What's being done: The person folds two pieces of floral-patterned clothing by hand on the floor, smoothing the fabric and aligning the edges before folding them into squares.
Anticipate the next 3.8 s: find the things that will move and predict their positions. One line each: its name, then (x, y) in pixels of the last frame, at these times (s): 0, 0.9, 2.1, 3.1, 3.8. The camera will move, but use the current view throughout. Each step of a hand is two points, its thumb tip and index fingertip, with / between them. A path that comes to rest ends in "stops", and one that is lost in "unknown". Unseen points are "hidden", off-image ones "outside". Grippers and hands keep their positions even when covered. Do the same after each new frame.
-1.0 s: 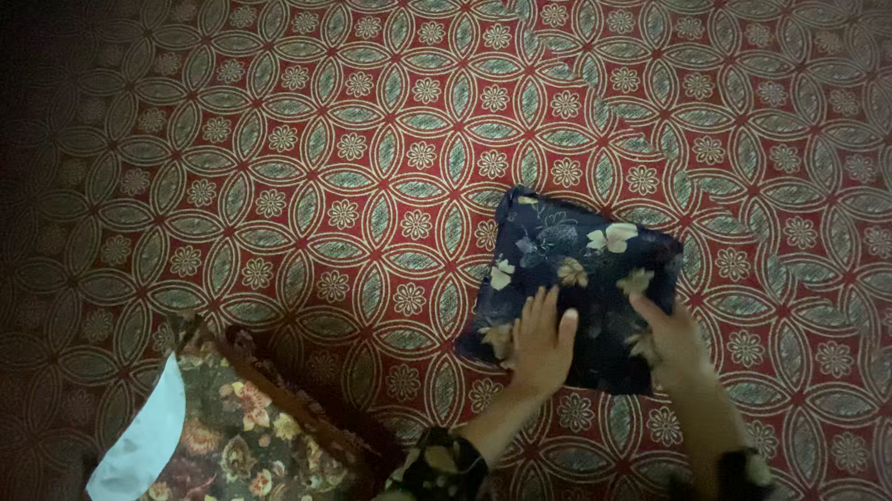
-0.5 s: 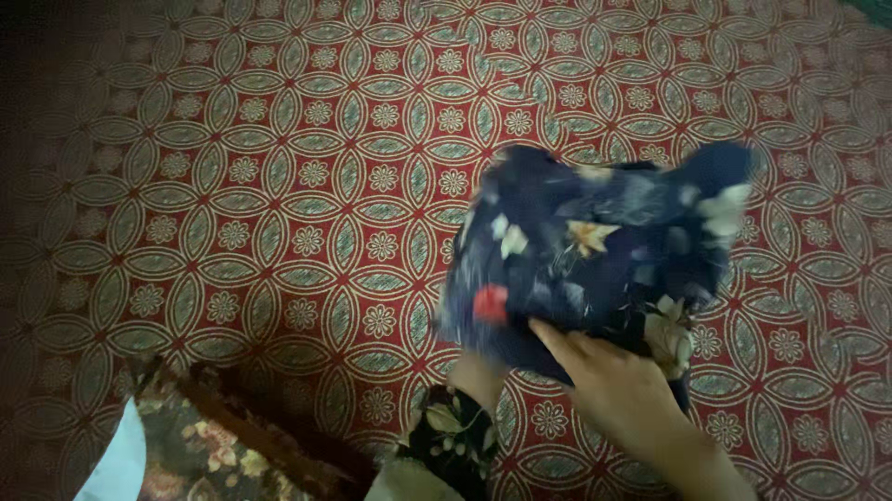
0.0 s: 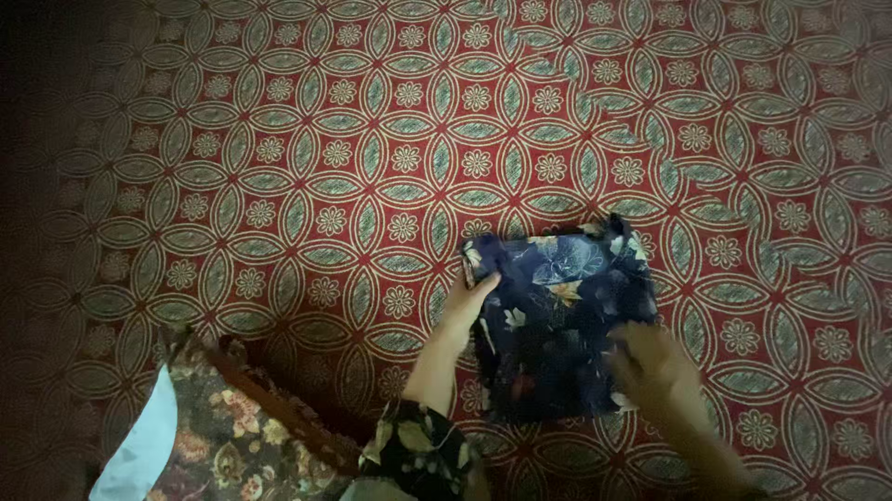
navy blue floral garment: (560, 323) (433, 330) (320, 359) stops
left hand: (491, 272)/(487, 267) (390, 334)/(372, 302) (371, 396)/(325, 370) (786, 288)/(767, 222) outside
right hand: (604, 364)/(609, 338) (489, 291)/(488, 283) (388, 316)/(397, 272) outside unknown

